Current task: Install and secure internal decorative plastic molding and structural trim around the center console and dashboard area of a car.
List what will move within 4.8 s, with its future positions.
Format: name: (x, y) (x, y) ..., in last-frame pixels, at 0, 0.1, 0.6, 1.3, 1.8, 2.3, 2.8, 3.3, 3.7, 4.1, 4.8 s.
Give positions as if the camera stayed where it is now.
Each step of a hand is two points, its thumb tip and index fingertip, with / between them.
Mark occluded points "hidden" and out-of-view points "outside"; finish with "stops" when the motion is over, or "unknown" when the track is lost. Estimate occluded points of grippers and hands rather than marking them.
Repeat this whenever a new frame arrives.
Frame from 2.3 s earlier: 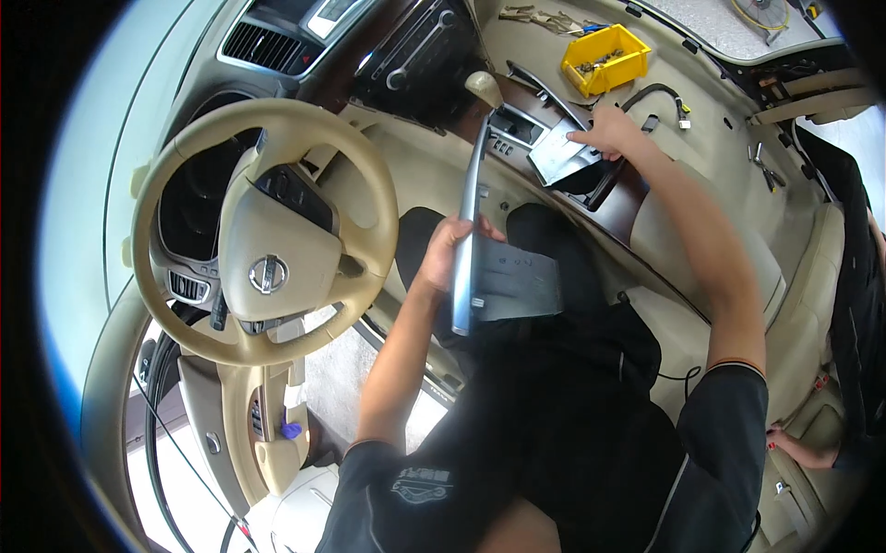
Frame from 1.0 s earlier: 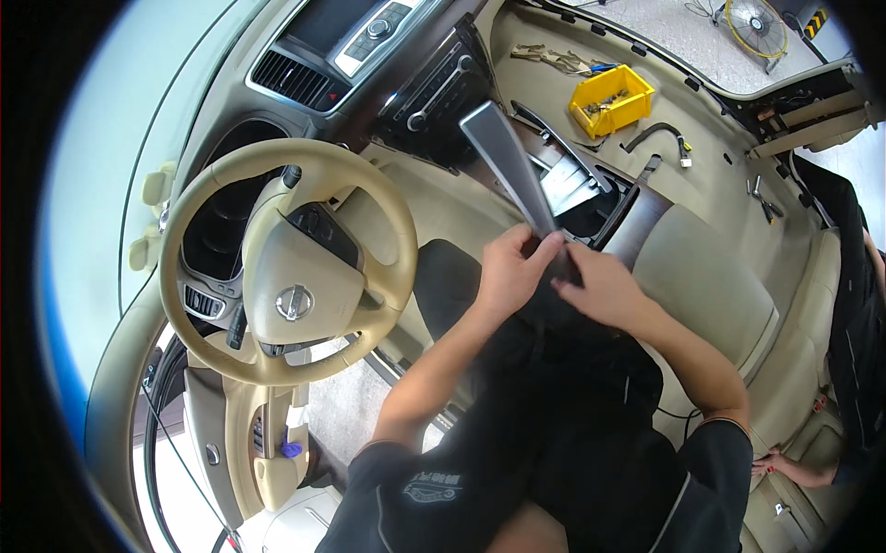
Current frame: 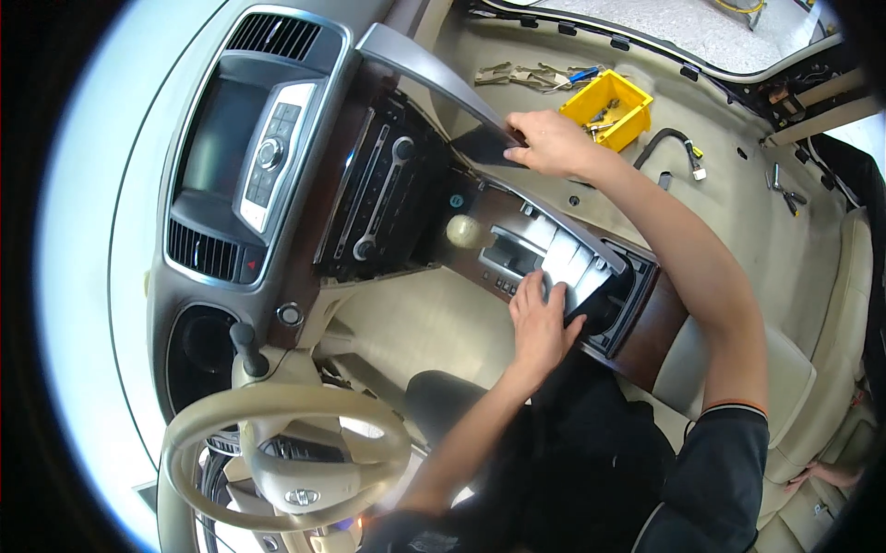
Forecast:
silver-grey console side trim panel: (446, 88) (445, 87) (439, 104) (442, 102) (455, 124) (474, 131) (489, 127) (478, 138) (482, 115) (484, 112) (416, 141)
silver-grey console side trim panel: (561, 232) (561, 232) (560, 233) (540, 330) (493, 384) (449, 332) stops
left hand: (579, 320)/(563, 284) (579, 318)/(561, 283) (563, 321)/(548, 271) (560, 458)/(554, 414) (529, 474)/(506, 443) (496, 371)/(467, 363) (477, 346)/(447, 350) (480, 332)/(462, 342) (524, 308)/(507, 314) (510, 299)/(485, 301) (504, 301)/(487, 298)
right hand: (509, 154)/(514, 137) (508, 153)/(511, 136) (512, 159)/(511, 142) (513, 171)/(512, 155) (513, 181)/(509, 162) (517, 185)/(511, 172) (506, 186)/(505, 175) (499, 181)/(504, 156) (508, 163)/(504, 146) (518, 167)/(518, 153) (477, 186)/(478, 158)

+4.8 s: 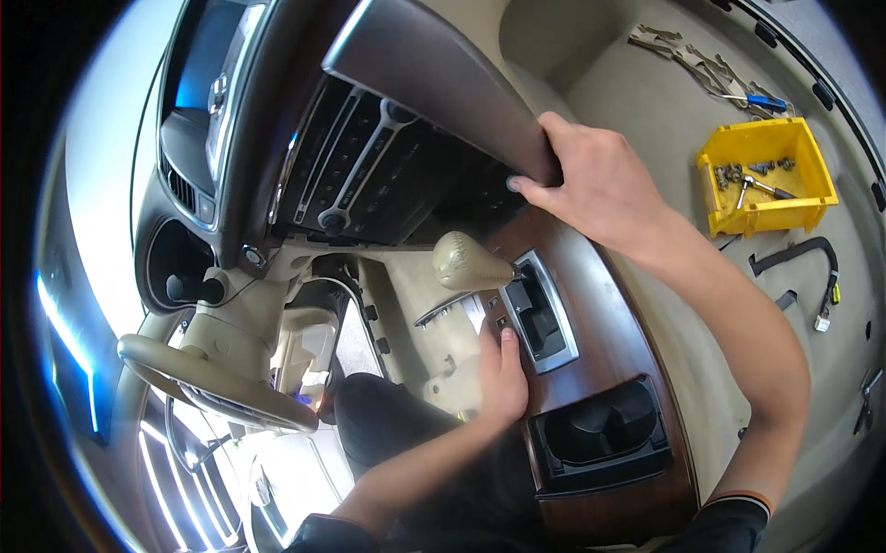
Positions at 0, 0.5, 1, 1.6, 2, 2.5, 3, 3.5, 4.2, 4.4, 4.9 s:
silver-grey console side trim panel: (457, 90) (442, 74) (426, 61) (450, 63) (452, 71) (434, 86) (400, 68) (365, 86) (327, 110) (327, 110) (405, 67)
left hand: (506, 334)/(497, 312) (519, 329)/(502, 314) (524, 324)/(505, 309) (512, 218)/(513, 179) (460, 138)/(459, 47) (439, 133)/(476, 70) (464, 120)/(501, 49) (446, 145)/(461, 51) (601, 205)/(592, 161) (506, 383)/(505, 364) (514, 339)/(519, 340)
right hand: (526, 190)/(548, 148) (526, 161)/(542, 125) (524, 142)/(543, 110) (524, 147)/(541, 135) (507, 144)/(531, 133) (587, 109)/(587, 114) (616, 93)/(584, 98) (628, 82)/(591, 86) (660, 145)/(634, 139) (626, 95)/(603, 94) (520, 154)/(528, 133)

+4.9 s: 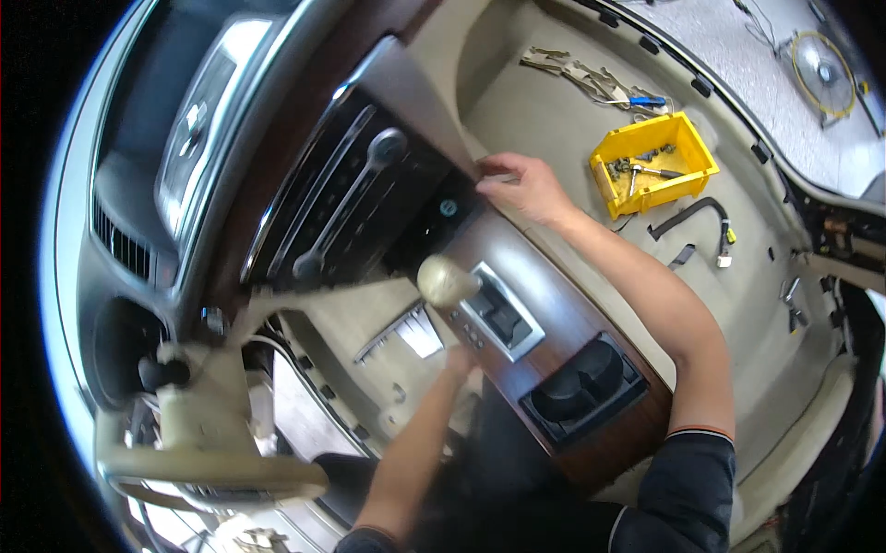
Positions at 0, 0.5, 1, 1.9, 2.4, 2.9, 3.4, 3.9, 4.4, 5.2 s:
silver-grey console side trim panel: (422, 108) (405, 121) (430, 111) (502, 88) (498, 106) stops
silver-grey console side trim panel: (396, 328) (396, 328) (396, 328) (396, 328) (396, 328) (396, 328) (425, 316) (412, 353) (392, 419) (398, 469)
left hand: (471, 346)/(475, 347) (476, 366)/(478, 369) (507, 343)/(512, 345) (507, 339)/(517, 344) (517, 335)/(529, 340) (443, 321)/(440, 316) (412, 342)/(410, 314) (425, 368)/(432, 354) (428, 418)/(449, 410) (420, 370)/(417, 341)
right hand: (484, 179)/(484, 160) (504, 193)/(503, 176) (585, 89)/(592, 10) (564, 95)/(543, 94) (591, 133)/(569, 137) outside/(570, 1) (551, 105)/(520, 118) (652, 305)/(629, 285) (490, 413)/(503, 382) (453, 433)/(474, 430)

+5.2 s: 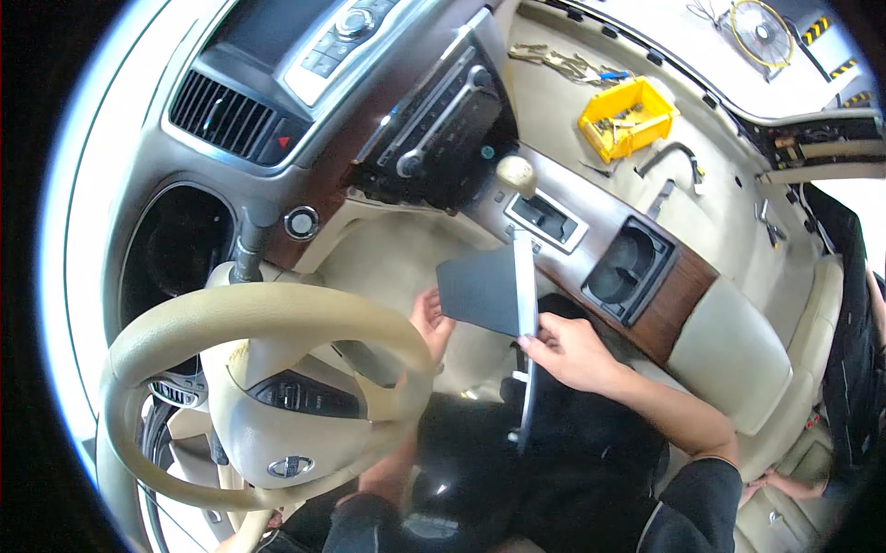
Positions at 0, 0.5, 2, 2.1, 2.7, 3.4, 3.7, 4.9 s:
silver-grey console side trim panel: (523, 325) (496, 359) (406, 252) (412, 268) (413, 264) (434, 244) (397, 217) (372, 207)
left hand: (457, 316)/(448, 290) (451, 261)/(446, 232) (434, 279)/(469, 248) (447, 265)/(475, 255) (490, 276)/(471, 260) (458, 276)/(463, 262) (476, 246)/(485, 242) (454, 226)/(454, 220)
right hand: (523, 341)/(536, 342) (517, 318)/(495, 332) (472, 233)/(450, 247) (468, 242)/(453, 250) (479, 236)/(463, 247) (475, 231)/(450, 250) (464, 218)/(445, 251) (384, 177)/(372, 194)

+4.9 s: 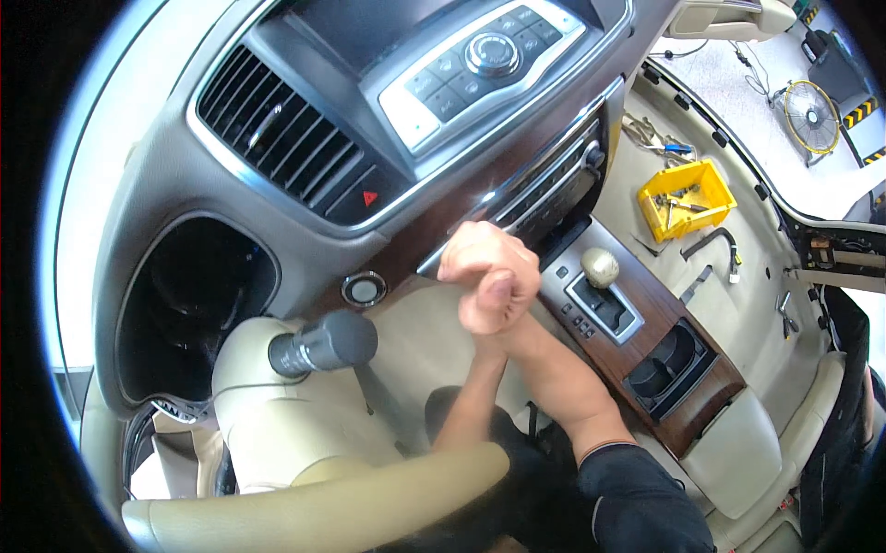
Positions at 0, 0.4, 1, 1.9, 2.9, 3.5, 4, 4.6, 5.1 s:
silver-grey console side trim panel: (432, 263) (435, 257) (435, 257) (453, 262) (453, 259) (423, 275) (435, 277) (452, 271) (405, 278)
left hand: (508, 290)/(507, 281) (498, 281)/(519, 291) (484, 296)/(487, 298) (438, 296)/(430, 274) (404, 274)/(417, 256) (444, 297)/(452, 297) (485, 289)/(473, 289) (481, 289)/(447, 274) (412, 291)/(404, 289)
right hand: (493, 276)/(458, 273) (523, 316)/(478, 294) (494, 342)/(470, 338) (456, 280)/(467, 284) (548, 441)/(543, 420) (501, 343)/(474, 321) (454, 366)/(471, 339) (528, 380)/(534, 369) (518, 307)/(515, 284)

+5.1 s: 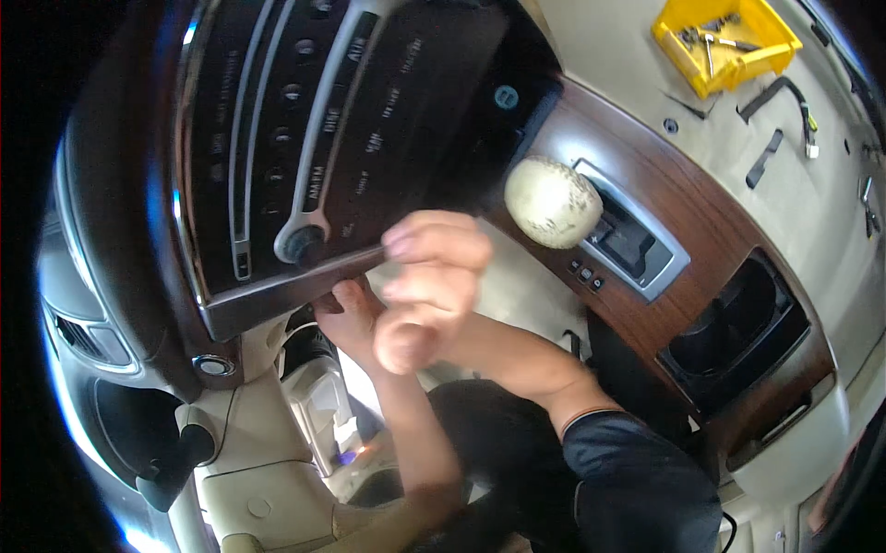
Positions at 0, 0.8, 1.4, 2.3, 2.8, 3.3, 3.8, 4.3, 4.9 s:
silver-grey console side trim panel: (305, 288) (312, 243) stops
left hand: (346, 277)/(345, 270) (470, 181)/(468, 193) (409, 151)/(420, 162) (397, 112)/(408, 128) (466, 113)/(465, 125) (320, 229)/(330, 192) (324, 320)/(281, 334) (490, 327)/(432, 318) (473, 417)/(441, 408)
right hand: (398, 338)/(401, 286) (531, 448)/(530, 445) (780, 427)/(815, 393) (788, 411)/(816, 388) (804, 409)/(828, 384) (813, 408)/(839, 380) (810, 403)/(838, 372) (819, 437)/(845, 398) (828, 396)/(852, 356)

